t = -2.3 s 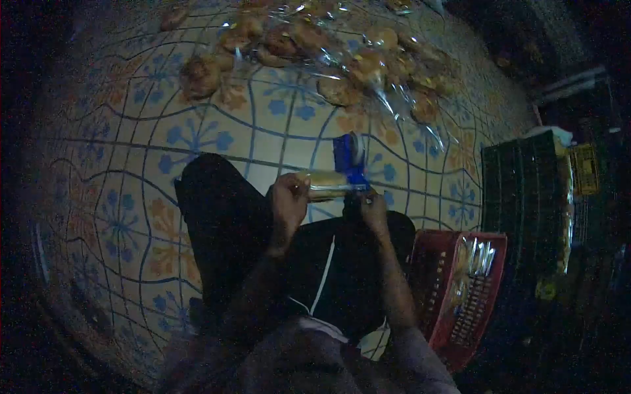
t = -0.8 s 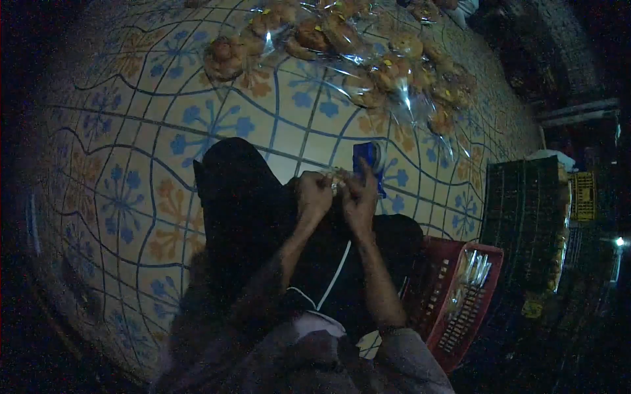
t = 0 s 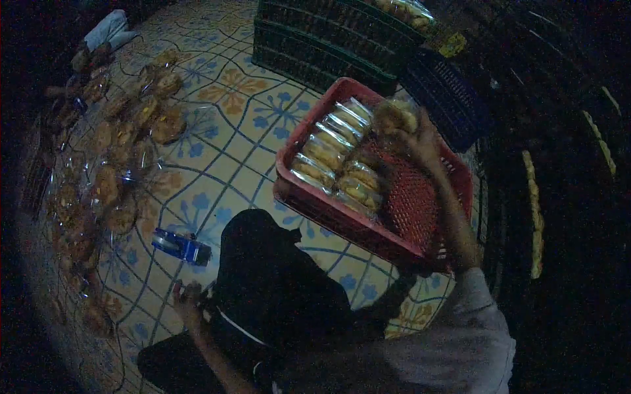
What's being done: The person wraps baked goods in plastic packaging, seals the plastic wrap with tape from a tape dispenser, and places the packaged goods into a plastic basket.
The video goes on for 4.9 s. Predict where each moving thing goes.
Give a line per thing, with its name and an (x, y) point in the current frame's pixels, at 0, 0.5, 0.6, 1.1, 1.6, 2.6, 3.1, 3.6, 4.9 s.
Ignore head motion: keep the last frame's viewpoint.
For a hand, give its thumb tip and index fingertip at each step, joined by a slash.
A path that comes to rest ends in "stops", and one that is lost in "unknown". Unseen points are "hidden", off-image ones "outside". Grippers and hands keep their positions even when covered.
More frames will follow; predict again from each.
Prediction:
plastic-wrapped bun: (393, 119) (375, 165) stops
plastic-wrapped bun: (104, 185) (104, 185) (104, 185) (102, 200) (146, 343) (234, 359) (149, 311) (157, 309) (168, 304)
left hand: (190, 294)/(187, 280) (190, 236)/(169, 232) (184, 245)/(165, 243) (148, 307)/(144, 301) (177, 328)/(141, 289) (215, 350)/(178, 342) (151, 327)/(126, 320) (161, 321)/(164, 319) (172, 313)/(170, 315)
right hand: (391, 130)/(402, 110) (365, 150)/(359, 135) (329, 152)/(317, 133) (119, 179)/(123, 169) (90, 290)/(80, 288) (238, 345)/(227, 330) (166, 288)/(156, 267) (183, 291)/(184, 288) (181, 288)/(184, 284)

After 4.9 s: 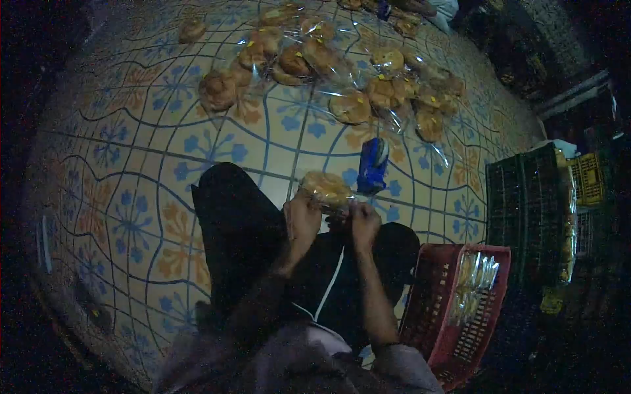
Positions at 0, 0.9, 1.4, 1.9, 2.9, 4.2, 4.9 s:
plastic-wrapped bun: (326, 191) (333, 193) (334, 193) (332, 200) (422, 210) hidden hidden
plastic-wrapped bun: (323, 59) (323, 59) (323, 59) (323, 59) (323, 59) (323, 59) (375, 116)
left hand: (317, 196)/(312, 194) (319, 185)/(312, 186) (319, 186)/(313, 187) (320, 189)/(312, 197) (307, 180)/(305, 173) (331, 190)/(332, 191) (339, 166)/(335, 158)
right hand: (350, 202)/(351, 202) (381, 179)/(379, 186) (380, 186)/(390, 179) (349, 199)/(374, 183) (415, 229)/(435, 211) (379, 129)/(378, 123) (415, 74)/(415, 77)

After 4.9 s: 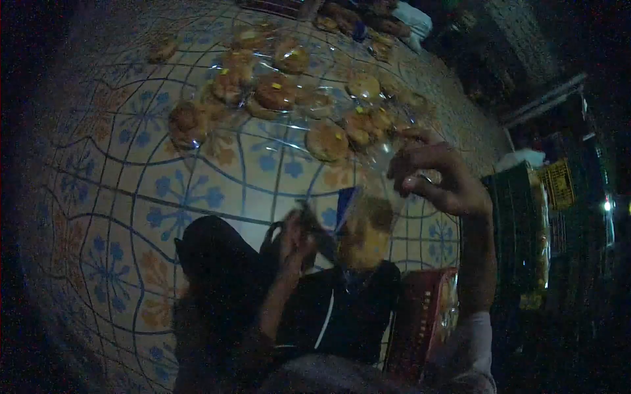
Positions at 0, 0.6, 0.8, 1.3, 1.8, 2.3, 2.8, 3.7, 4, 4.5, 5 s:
plastic-wrapped bun: (364, 234) (378, 340) (403, 369) (423, 353) (367, 348) (382, 323) (302, 246) (304, 249) (302, 247) (314, 246) (321, 249)
left hand: (317, 236)/(311, 222) (346, 332)/(347, 302) (344, 327)/(349, 306) (372, 320)/(364, 286) (338, 323)/(336, 308) (350, 279)/(345, 259) (302, 249)/(303, 251) (303, 248)/(298, 249) (291, 237)/(293, 236) (299, 239)/(294, 240) (306, 239)/(295, 234)
right hand: (407, 169)/(405, 167) (377, 336)/(429, 283) (425, 354)/(433, 340) (459, 327)/(476, 308) (363, 342)/(371, 313) (399, 274)/(407, 254) (337, 253)/(333, 255) (335, 254)/(333, 253) (332, 247)/(330, 247) (336, 248)/(336, 246) (357, 224)/(357, 228)

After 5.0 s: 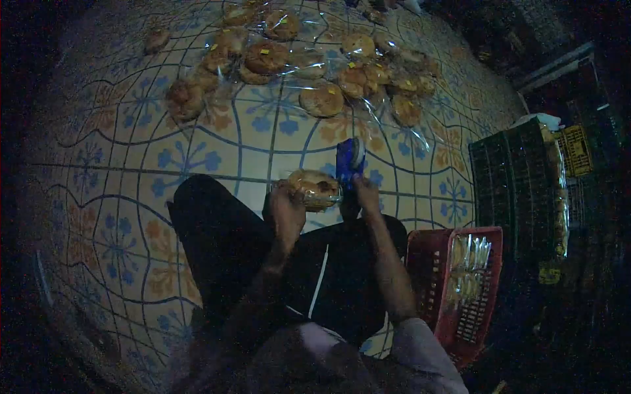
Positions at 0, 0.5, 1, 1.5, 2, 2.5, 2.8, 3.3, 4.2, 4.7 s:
plastic-wrapped bun: (314, 190) (312, 192) (314, 197) (307, 194) (308, 201) (519, 271) (496, 282) (495, 285) (494, 280) (493, 273)
left hand: (301, 186)/(291, 182) (300, 184)/(293, 186) (297, 182)/(290, 189) (295, 181)/(288, 191) (301, 185)/(295, 190) (426, 260)/(427, 247) (431, 304)/(442, 291) (460, 301)/(468, 290) (479, 278)/(487, 274) (478, 295)/(487, 283)
right hand: (359, 176)/(361, 180) (364, 181)/(365, 183) (351, 203)/(371, 188) (318, 199)/(324, 184) (320, 208)/(324, 185) (505, 279)/(522, 273) (491, 285)/(505, 279) (486, 289)/(498, 282) (495, 287)/(493, 284) (474, 297)/(464, 289)

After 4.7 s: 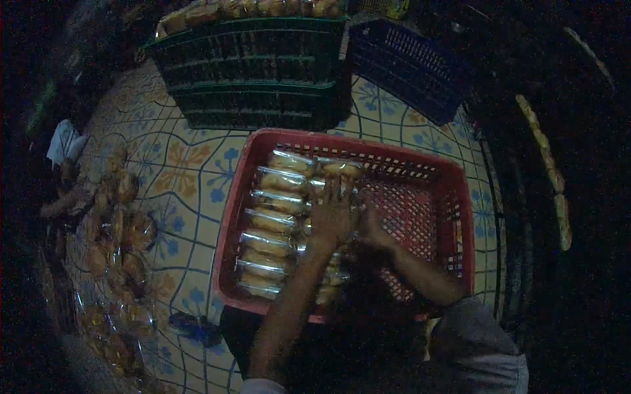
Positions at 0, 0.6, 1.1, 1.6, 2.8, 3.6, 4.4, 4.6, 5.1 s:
plastic-wrapped bun: outside outside outside outside outside outside (179, 381) (196, 367) (202, 367)
left hand: (360, 205)/(349, 179) (278, 346)/(259, 321) outside outside outside outside outside outside/(196, 393) outside
right hand: (370, 190)/(357, 194) (350, 245)/(339, 257) (173, 364)/(174, 352) (152, 393)/outside outside outside/(219, 389) outside/(158, 393) (195, 382)/(196, 377) (203, 380)/(201, 374)

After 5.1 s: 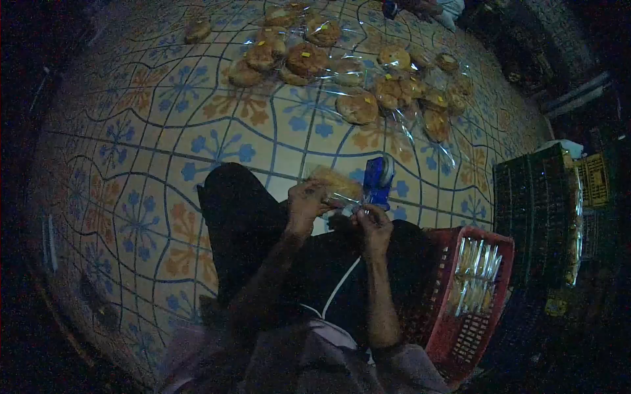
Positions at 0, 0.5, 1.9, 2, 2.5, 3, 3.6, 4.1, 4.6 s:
plastic-wrapped bun: (335, 187) (331, 188) (349, 200) (349, 200) (349, 202) (345, 206) (325, 196) (330, 200) (509, 290)
blue tape dispenser: (378, 183) (378, 183) (378, 169) (377, 173) stops
left hand: (327, 186)/(329, 186) (326, 187)/(324, 182) (330, 194)/(324, 189) (328, 193)/(324, 190) (331, 194)/(327, 189) (330, 191)/(325, 188) (326, 185)/(321, 190) (327, 187)/(322, 198) (409, 253)/(409, 224)
right hand: (361, 207)/(363, 203) (361, 205)/(360, 203) (383, 184)/(378, 184) (380, 191)/(375, 195) (382, 179)/(391, 177) (381, 205)/(396, 198) (354, 196)/(367, 181) (342, 203)/(351, 183) (462, 294)/(487, 287)

